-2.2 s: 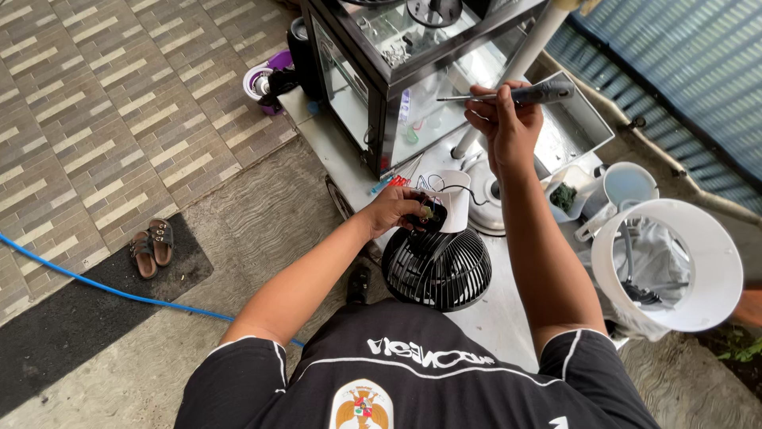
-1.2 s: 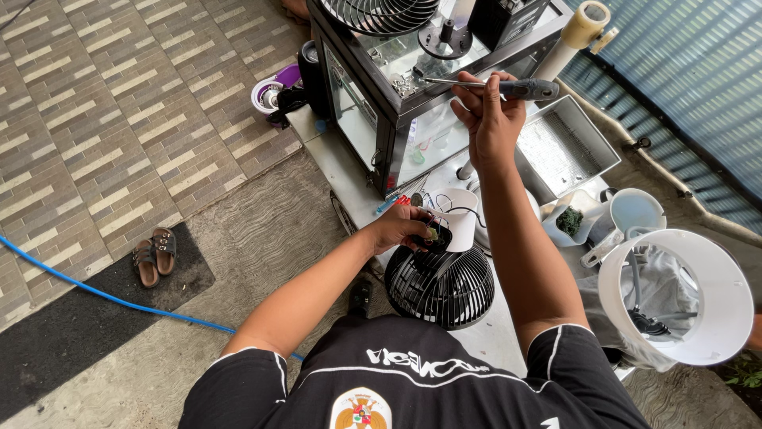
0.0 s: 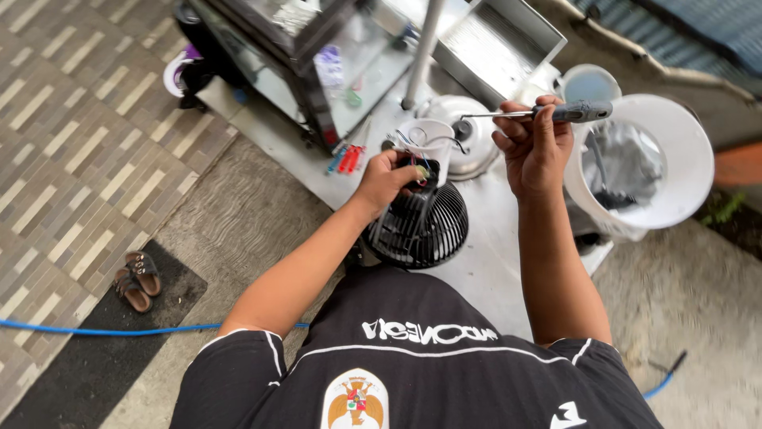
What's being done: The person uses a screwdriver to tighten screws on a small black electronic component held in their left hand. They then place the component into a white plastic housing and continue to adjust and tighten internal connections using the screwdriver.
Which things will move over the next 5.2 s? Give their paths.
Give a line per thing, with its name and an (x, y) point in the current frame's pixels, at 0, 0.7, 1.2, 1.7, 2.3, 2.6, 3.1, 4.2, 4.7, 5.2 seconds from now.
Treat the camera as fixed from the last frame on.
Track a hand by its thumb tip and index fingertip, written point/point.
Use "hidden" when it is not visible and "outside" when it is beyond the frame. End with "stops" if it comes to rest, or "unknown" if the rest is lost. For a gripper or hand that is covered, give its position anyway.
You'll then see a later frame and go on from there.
screwdriver with grey-black handle: (555, 113) (552, 187) (529, 225) (543, 239) (543, 235) (542, 234) (541, 238) (545, 240) (548, 226) (570, 203)
black fan motor assembly with grille: (416, 212) (426, 200) stops
white plastic motor housing: (426, 143) (468, 143) (473, 144) (474, 142) (475, 143) (477, 144) (481, 146) (484, 149) stops
left hand: (420, 171)/(421, 161) (465, 173)/(462, 162) (467, 179)/(466, 167) (468, 176)/(466, 167) (467, 177)/(466, 167) (470, 179)/(470, 167) (474, 182)/(472, 169) (476, 188)/(475, 176) stops
right hand: (552, 108)/(541, 100) (548, 183)/(542, 177) (513, 223)/(521, 218) (511, 235)/(533, 234) (518, 233)/(522, 233) (515, 233)/(518, 234) (512, 239)/(516, 239) (516, 238)/(519, 238) (519, 223)/(521, 224) (532, 203)/(535, 200)

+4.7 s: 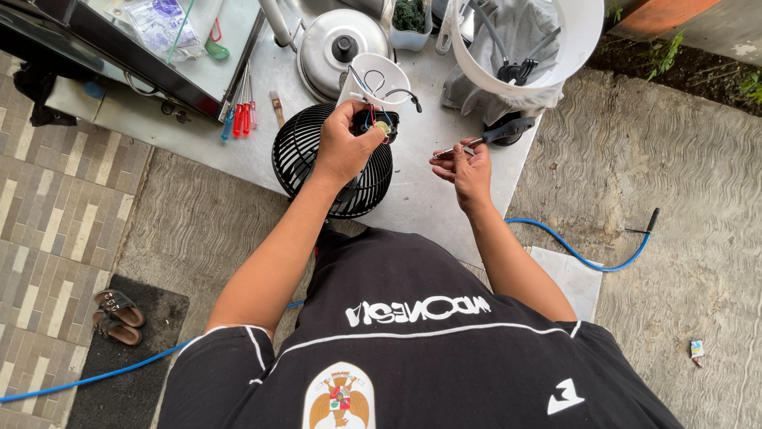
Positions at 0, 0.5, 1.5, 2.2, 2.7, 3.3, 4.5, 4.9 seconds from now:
screwdriver with grey-black handle: (488, 137) (490, 109) (459, 117) (445, 131) (438, 129) (425, 131) (418, 125) (431, 120)
right hand: (458, 144)/(461, 143) (451, 123)/(454, 118) (415, 127)/(422, 122) (409, 134)/(410, 129) (404, 136)/(404, 132) (391, 140)/(405, 135) (391, 143)/(409, 120) (427, 120)/(449, 73)

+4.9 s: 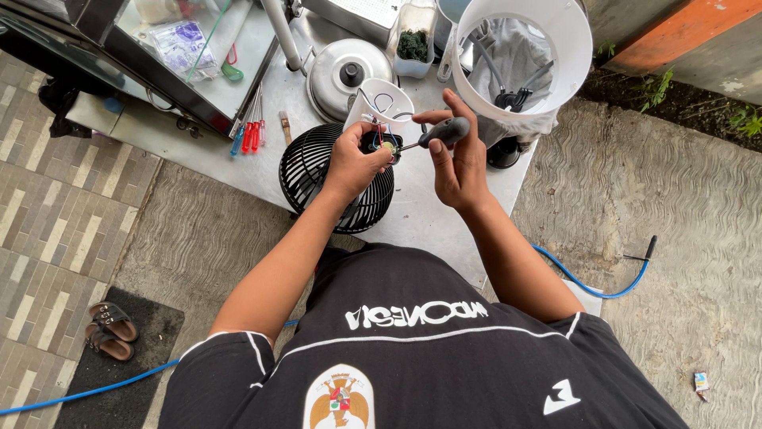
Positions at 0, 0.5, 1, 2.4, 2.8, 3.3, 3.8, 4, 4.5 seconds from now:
screwdriver with grey-black handle: (433, 137) (427, 143) (427, 141) (406, 145) (404, 154) (394, 160) (396, 161) stops
right hand: (430, 137)/(451, 94) (431, 148)/(442, 119) (439, 145)/(440, 122) (421, 158)/(424, 120) (417, 169)/(424, 132) (395, 169)/(396, 141) (391, 172)/(400, 142) (388, 170)/(408, 134) (392, 167)/(407, 137)

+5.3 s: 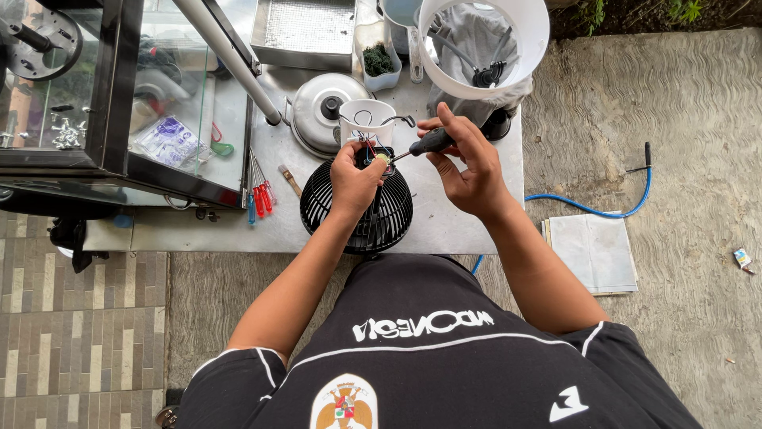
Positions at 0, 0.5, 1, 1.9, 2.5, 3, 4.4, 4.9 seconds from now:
screwdriver with grey-black handle: (425, 144) (424, 146) (417, 154) (419, 148) (416, 152) (422, 148) (463, 139) (406, 118)
black fan motor assembly with grille: (360, 194) (359, 195) (362, 195) (363, 196) (363, 195) (363, 194) (375, 199) (382, 197)
left hand: (383, 156)/(375, 146) (378, 156)/(369, 145) (380, 158)/(371, 148) (377, 159)/(369, 150) (377, 157)/(369, 148) (378, 155)/(370, 145) (344, 182)/(340, 173) (254, 189)/(243, 186)
right hand: (425, 153)/(438, 105) (425, 157)/(437, 107) (408, 166)/(420, 133) (416, 158)/(430, 115) (413, 162)/(427, 118) (415, 160)/(437, 125) (479, 95)/(470, 110) (419, 109)/(410, 109)

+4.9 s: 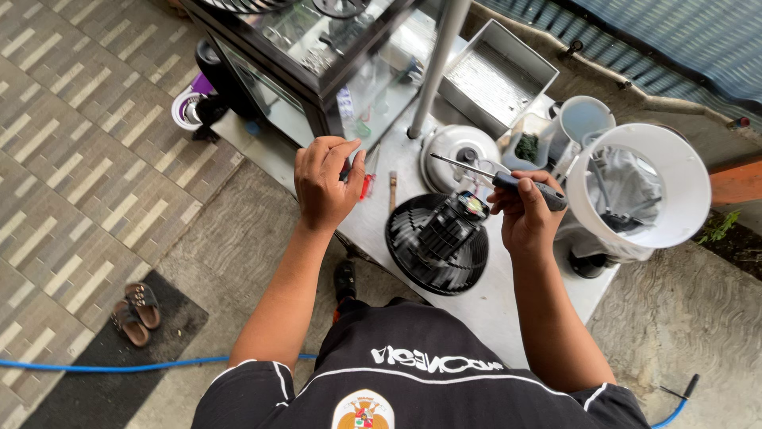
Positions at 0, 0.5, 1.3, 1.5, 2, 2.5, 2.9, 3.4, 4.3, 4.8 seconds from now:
screwdriver with grey-black handle: (510, 181) (438, 117) (453, 140) (468, 166) (532, 228) (570, 244) (543, 226) (535, 207) (534, 234) (501, 216)
white plastic motor housing: (482, 185) (482, 185) (482, 185) (482, 185) (482, 185) (482, 185) (482, 185) (482, 185) (486, 167) (483, 167)
left hand: (363, 149)/(358, 141) (334, 83)/(332, 52) (355, 81)/(346, 47) (375, 102)/(381, 84) (459, 163)/(463, 159) (498, 187)/(501, 180) (480, 184)/(478, 179) (459, 186)/(458, 163) (456, 199)/(448, 180) (451, 193)/(449, 177)
right hand: (527, 181)/(517, 177) (449, 119)/(445, 110) (474, 148)/(464, 133) (488, 174)/(477, 159) (552, 239)/(544, 223) (571, 248)/(582, 241) (540, 227)/(543, 216) (533, 210)/(528, 196) (530, 230)/(533, 224) (485, 208)/(499, 204)

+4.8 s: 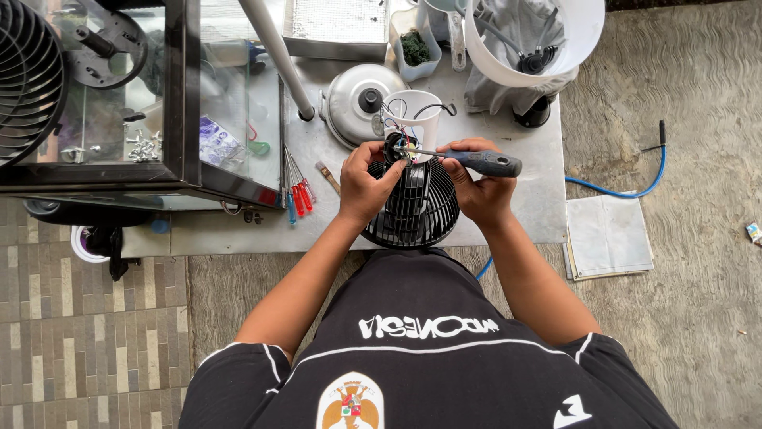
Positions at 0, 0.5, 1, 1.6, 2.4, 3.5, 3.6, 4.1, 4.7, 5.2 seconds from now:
screwdriver with grey-black handle: (464, 158) (465, 150) (465, 147) (463, 140) (453, 140) (443, 151) (444, 146) (447, 151) (447, 157) (464, 163)
left hand: (402, 163)/(389, 149) (401, 165)/(391, 151) (403, 166)/(391, 153) (402, 166)/(390, 146) (399, 165)/(387, 148) (399, 165)/(386, 153) (399, 165)/(386, 153) (401, 165)/(386, 153) (404, 164)/(385, 156) (388, 159)/(385, 133)
right hand: (444, 161)/(454, 148) (444, 154)/(453, 142) (446, 151)/(454, 138) (489, 144)/(486, 115) (482, 139)/(499, 106) (466, 156)/(478, 119) (461, 156)/(483, 118) (451, 165)/(474, 125) (455, 168)/(469, 143) (463, 178)/(472, 147)

